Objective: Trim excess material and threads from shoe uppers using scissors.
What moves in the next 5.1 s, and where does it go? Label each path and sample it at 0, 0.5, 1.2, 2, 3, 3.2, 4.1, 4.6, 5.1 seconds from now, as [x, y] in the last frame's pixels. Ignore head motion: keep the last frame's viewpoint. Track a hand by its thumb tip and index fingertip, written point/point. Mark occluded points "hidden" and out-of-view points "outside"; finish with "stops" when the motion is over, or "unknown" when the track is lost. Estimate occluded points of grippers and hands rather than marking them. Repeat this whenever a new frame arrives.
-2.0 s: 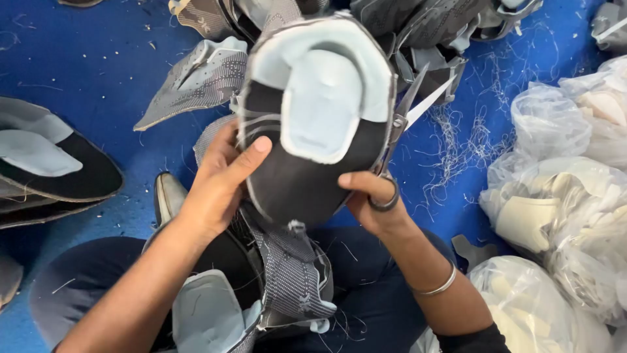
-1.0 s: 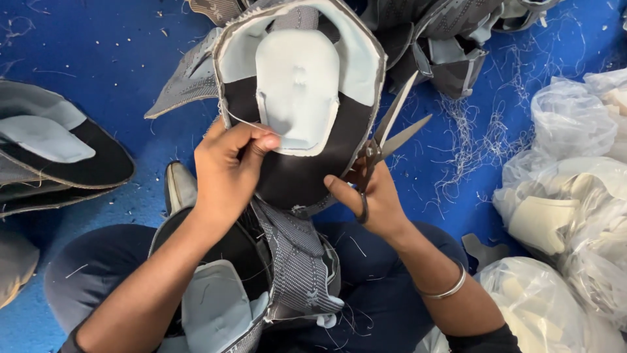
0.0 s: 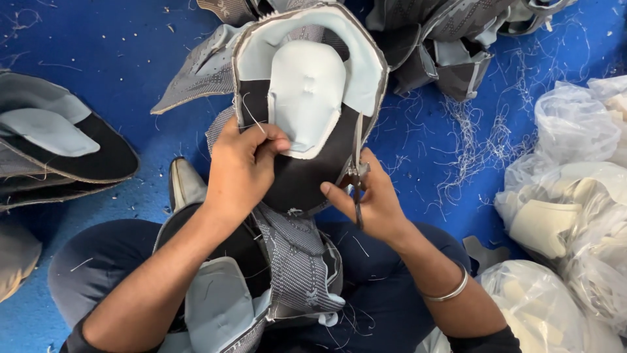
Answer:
gray knit shoe upper with black and pale blue lining: [309, 108] [311, 107] [315, 109] [253, 93] [258, 92] [260, 93] [265, 94] [326, 117] [327, 119]
large metal scissors with dark handles: [356, 172] [378, 149] [348, 190] [315, 173] [315, 179] [318, 179] [314, 175] [425, 123] [439, 131]
left hand: [275, 144]/[281, 138] [292, 142]/[280, 113] [281, 150]/[287, 140] [228, 114]/[230, 114] [241, 110]/[232, 119] [240, 112]/[232, 121] [235, 116]/[232, 127] [273, 151]/[267, 150] [282, 135]/[254, 110]
right hand: [325, 189]/[333, 152] [337, 181]/[344, 145] [323, 196]/[334, 164] [361, 199]/[339, 235] [375, 203]/[345, 239] [381, 202]/[347, 238] [371, 204]/[347, 233] [368, 170]/[359, 130] [353, 169]/[356, 133]

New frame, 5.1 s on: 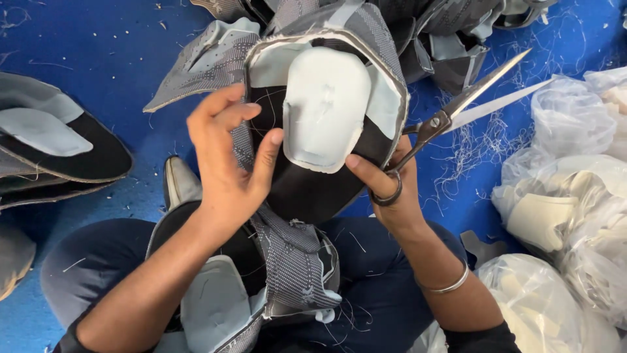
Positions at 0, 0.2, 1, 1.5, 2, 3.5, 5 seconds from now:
gray knit shoe upper with black and pale blue lining: [323, 113] [317, 114] [310, 118] [313, 121] [313, 121] [330, 117] [280, 115]
large metal scissors with dark handles: [436, 124] [428, 124] [415, 115] [415, 112] [416, 109] [444, 99] [367, 140]
left hand: [277, 129]/[248, 103] [283, 132]/[265, 102] unknown
right hand: [350, 163]/[353, 127] [345, 165]/[347, 133] [338, 158]/[350, 118] [341, 156]/[352, 114] [342, 155]/[354, 113] [368, 146]/[370, 102] [354, 197]/[351, 173]

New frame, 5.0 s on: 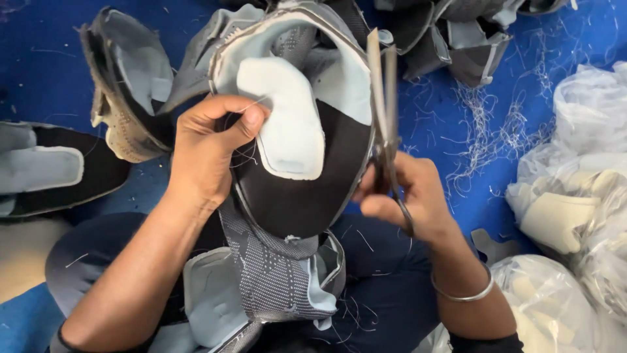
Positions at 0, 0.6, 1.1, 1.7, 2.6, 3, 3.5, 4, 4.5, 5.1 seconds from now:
gray knit shoe upper with black and pale blue lining: [292, 120] [282, 110] [284, 108] [282, 106] [284, 103] [292, 106] [334, 112] [360, 111] [369, 111] [380, 103]
large metal scissors with dark handles: [385, 149] [327, 167] [331, 165] [332, 162] [340, 157] [381, 138] [445, 109] [494, 108] [513, 116] [520, 116]
left hand: [261, 118]/[259, 110] [252, 111]/[252, 105] [250, 110]/[247, 107] [242, 100]/[239, 92] [258, 112]/[249, 89] [232, 100]/[244, 70] [295, 150]/[294, 97] [287, 128]/[280, 95] [228, 100]/[229, 98] [245, 104]/[244, 97]
right hand: [369, 211]/[365, 182] [369, 203]/[356, 225] [381, 201]/[362, 223] [372, 210]/[358, 220] [388, 198]/[366, 216] [378, 208]/[366, 185] [363, 149]/[371, 114] [399, 130]/[410, 106] [408, 134]/[421, 105] [417, 128]/[430, 98]

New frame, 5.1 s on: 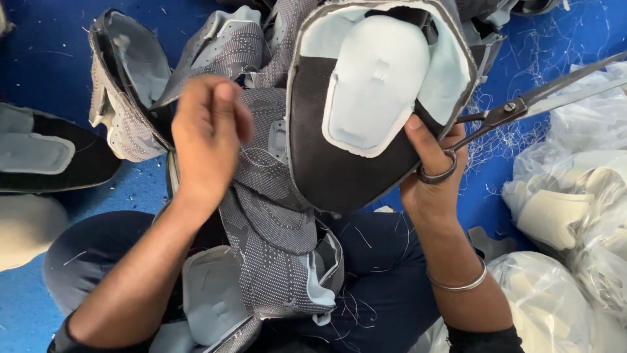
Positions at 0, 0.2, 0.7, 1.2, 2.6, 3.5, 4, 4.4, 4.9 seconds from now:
gray knit shoe upper with black and pale blue lining: [374, 98] [365, 101] [290, 107] [303, 107] [298, 126] [234, 93] [232, 94] [239, 107] [236, 92]
large metal scissors with dark handles: [511, 109] [504, 114] [381, 166] [414, 107] [388, 83] [320, 123] [318, 124] [321, 124] [331, 128]
left hand: [241, 100]/[240, 94] [285, 125]/[256, 86] [262, 115]/[282, 106] [265, 118]/[277, 97] [257, 120]/[266, 90] [207, 84]/[213, 62] [199, 80]/[204, 57] [202, 86]/[210, 63] [198, 87]/[207, 57]
right hand: [411, 122]/[424, 93] [402, 129]/[415, 104] [327, 184]/[349, 164] [347, 153]/[361, 120] [369, 138]/[366, 136] [339, 173]/[356, 156] [335, 173]/[353, 154] [343, 168]/[356, 155] [333, 185]/[342, 177]

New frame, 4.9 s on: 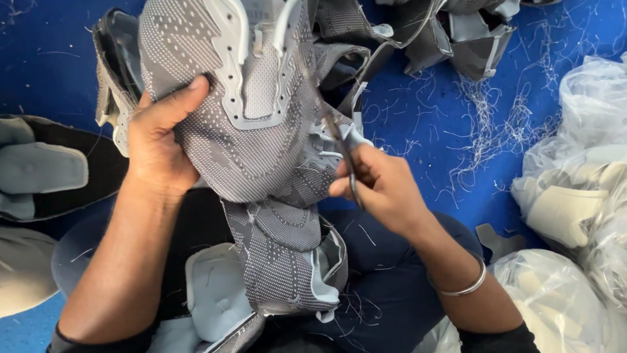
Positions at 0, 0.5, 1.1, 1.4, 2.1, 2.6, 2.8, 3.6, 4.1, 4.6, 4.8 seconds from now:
gray knit shoe upper with black and pale blue lining: [235, 90] [253, 89] [263, 93] [258, 89] [260, 100] [245, 88] [245, 87] [248, 95] [256, 102] [246, 97] [242, 80]
large metal scissors with dark handles: [332, 126] [316, 132] [320, 130] [318, 129] [310, 170] [323, 130] [322, 128] [326, 126] [329, 124] [333, 131] [383, 129]
left hand: [196, 85]/[206, 56] [224, 103]/[227, 69] [223, 99]/[236, 71] [220, 97]/[234, 70] [214, 94]/[229, 66] [208, 95]/[220, 65] [218, 100]/[223, 67] [217, 99]/[227, 70] [219, 99]/[234, 69] [213, 95]/[224, 67] [198, 81]/[208, 54]
right hand: [335, 183]/[344, 175] [323, 192]/[328, 181] [333, 182]/[343, 173] [336, 185]/[345, 175] [318, 198]/[343, 181] [336, 183]/[346, 171] [331, 181]/[348, 172] [323, 172]/[349, 163] [335, 169]/[349, 149] [324, 187]/[343, 176] [402, 218]/[366, 204]

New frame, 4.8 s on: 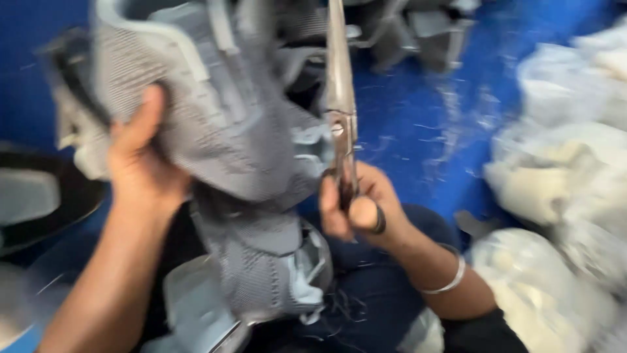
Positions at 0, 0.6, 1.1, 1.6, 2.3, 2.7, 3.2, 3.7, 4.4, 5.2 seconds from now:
gray knit shoe upper with black and pale blue lining: [201, 93] [233, 96] [245, 98] [244, 128] [347, 117] [303, 84] [331, 182] [521, 28] outside outside
large metal scissors with dark handles: [341, 129] [483, 223] outside [388, 112] [431, 100] [412, 108] [426, 103] [417, 67] [408, 32] [487, 47]
gray knit shoe upper with black and pale blue lining: [421, 34] [421, 34] [421, 34] [421, 34] [421, 34] [421, 34] [421, 34] [423, 38] [425, 44] [357, 37]
left hand: [155, 97]/[164, 70] [184, 96]/[181, 62] [197, 96]/[195, 61] [179, 122]/[200, 87] [266, 151]/[241, 116] [239, 145]/[234, 120] [258, 176]/[255, 161] [169, 108]/[170, 99] [226, 128]/[228, 121] [255, 143]/[253, 133]
right hand: [364, 214]/[334, 203] outside outside [342, 151]/[351, 127] [365, 173]/[339, 121] [341, 158]/[342, 130] [359, 155]/[357, 123] [518, 76]/[504, 66] [388, 64]/[405, 58] [407, 90]/[447, 83]

